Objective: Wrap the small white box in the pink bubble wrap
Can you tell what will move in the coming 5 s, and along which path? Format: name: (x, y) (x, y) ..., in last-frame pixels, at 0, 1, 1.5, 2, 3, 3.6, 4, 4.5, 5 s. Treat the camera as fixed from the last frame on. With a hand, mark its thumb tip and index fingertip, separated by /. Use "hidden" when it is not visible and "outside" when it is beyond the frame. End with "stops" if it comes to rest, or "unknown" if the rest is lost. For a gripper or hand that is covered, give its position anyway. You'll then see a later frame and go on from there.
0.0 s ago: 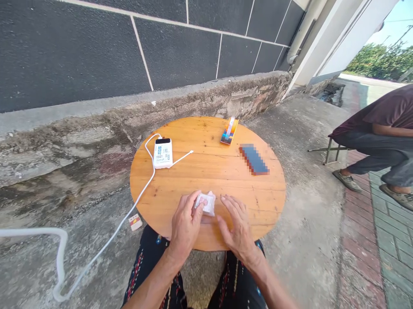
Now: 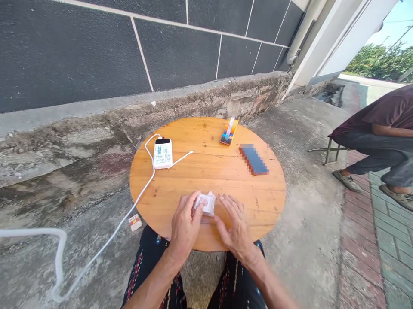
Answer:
small white box with red logo: (206, 204) (211, 196) (211, 197) stops
pink bubble wrap sheet: (206, 205) (210, 198) (211, 199) stops
left hand: (200, 203)/(200, 192) (206, 202)/(206, 182) (204, 205)/(203, 182) (205, 205)/(206, 185) (202, 207)/(203, 191) (200, 196)/(203, 184) (198, 194)/(202, 183) (208, 201)/(208, 188) (203, 208)/(196, 191)
right hand: (219, 217)/(217, 199) (215, 204)/(216, 181) (217, 209)/(223, 183) (217, 208)/(221, 187) (219, 212)/(221, 195) (213, 207)/(219, 190) (217, 208)/(226, 190) (219, 208)/(220, 191) (255, 228)/(256, 211)

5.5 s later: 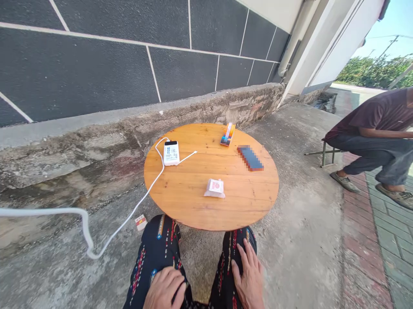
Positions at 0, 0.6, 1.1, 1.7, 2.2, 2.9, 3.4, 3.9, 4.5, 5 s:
left hand: (180, 286)/(184, 286) outside/(189, 301) (190, 293)/(196, 300) (206, 182)/(206, 176) (209, 183)/(212, 178) stops
right hand: (234, 262)/(236, 246) (241, 278)/(243, 259) (262, 292)/(263, 276) (219, 197)/(227, 176) (217, 198)/(221, 180) (216, 196)/(217, 184) (217, 196)/(218, 183) (217, 197)/(219, 181) (218, 199)/(224, 178) (218, 196)/(218, 182)

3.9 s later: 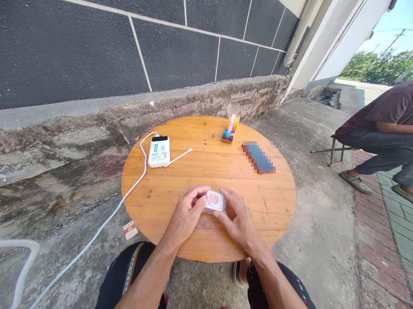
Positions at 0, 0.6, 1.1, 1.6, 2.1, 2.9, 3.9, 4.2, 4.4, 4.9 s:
left hand: (206, 196)/(211, 188) (205, 195)/(209, 187) (206, 196)/(211, 189) (205, 196)/(210, 187) (206, 197)/(211, 188) (205, 197)/(209, 188) (204, 197)/(204, 186) (203, 197)/(204, 185) stops
right hand: (217, 212)/(220, 189) (218, 215)/(227, 185) (219, 210)/(219, 191) (219, 217)/(229, 185) (222, 215)/(228, 189) (222, 211)/(223, 189) (217, 209)/(219, 186) (219, 212)/(222, 186) (228, 206)/(227, 190) (226, 207)/(223, 196)

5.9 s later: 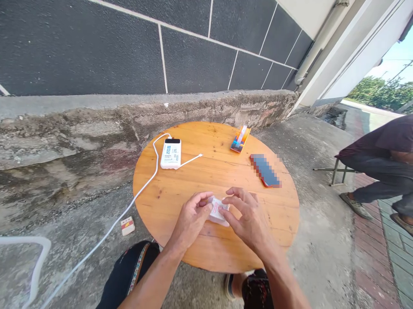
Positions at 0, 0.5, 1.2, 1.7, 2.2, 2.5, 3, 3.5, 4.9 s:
pink bubble wrap sheet: (218, 212) (219, 212) (219, 213) (220, 214) (221, 213) (221, 213) (220, 216) (223, 204) (222, 203)
left hand: (213, 204)/(214, 194) (213, 206)/(214, 195) (213, 207)/(215, 198) (213, 209)/(216, 200) (217, 214)/(218, 203) (219, 216)/(219, 199) (216, 225)/(219, 209) (213, 218)/(219, 208) (214, 219)/(219, 217)
right hand: (224, 209)/(223, 205) (225, 205)/(223, 209) (227, 199)/(225, 203) (229, 195)/(227, 199) (234, 193)/(232, 198) (235, 193)/(234, 196) (235, 190)/(234, 192) (237, 175)/(236, 179) (241, 158)/(240, 164)

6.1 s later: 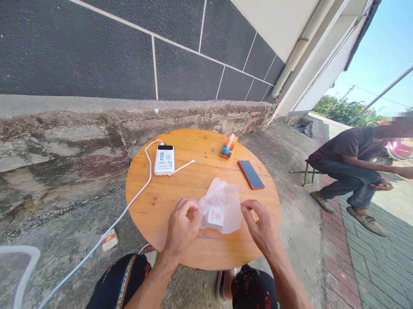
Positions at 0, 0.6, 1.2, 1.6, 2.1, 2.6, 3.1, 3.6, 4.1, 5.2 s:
small white box with red logo: (216, 217) (216, 217) (216, 217) (216, 217) (216, 217) (216, 217) (216, 217) (215, 204) (254, 208) (255, 207)
pink bubble wrap sheet: (220, 208) (215, 205) (214, 212) (208, 224) (208, 223) (213, 221) (212, 217) (211, 210) (203, 208) (203, 208)
left hand: (197, 211)/(199, 215) (194, 221)/(206, 195) (198, 213)/(200, 219) (186, 230)/(191, 222) (193, 230)/(200, 212) (197, 222)/(203, 204) (197, 207)/(208, 197) (200, 213)/(203, 197) (195, 212)/(202, 196) (191, 212)/(199, 200)
right hand: (245, 208)/(241, 209) (225, 207)/(218, 201) (227, 261)/(216, 249) (230, 272)/(221, 269) (228, 253)/(231, 227) (233, 236)/(235, 218) (234, 210)/(226, 202) (218, 214)/(217, 192) (258, 213)/(257, 197) (211, 230)/(205, 217)

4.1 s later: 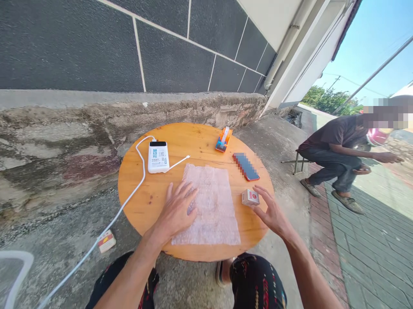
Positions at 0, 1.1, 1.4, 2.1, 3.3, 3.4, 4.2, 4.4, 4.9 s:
small white box with red logo: (250, 198) (251, 198) (251, 198) (251, 198) (251, 198) (251, 198) (207, 194) (205, 195) (204, 197)
left hand: (193, 207)/(199, 191) (189, 208)/(196, 196) (188, 208)/(196, 196) (187, 208)/(195, 202) (176, 197)/(183, 193) stops
right hand: (254, 203)/(253, 188) (210, 224)/(204, 211) (241, 238)/(234, 236) (208, 179)/(206, 177) (265, 227)/(262, 217) (262, 215)/(264, 202) (207, 201)/(207, 186) (205, 204)/(204, 188) (206, 205)/(202, 189)

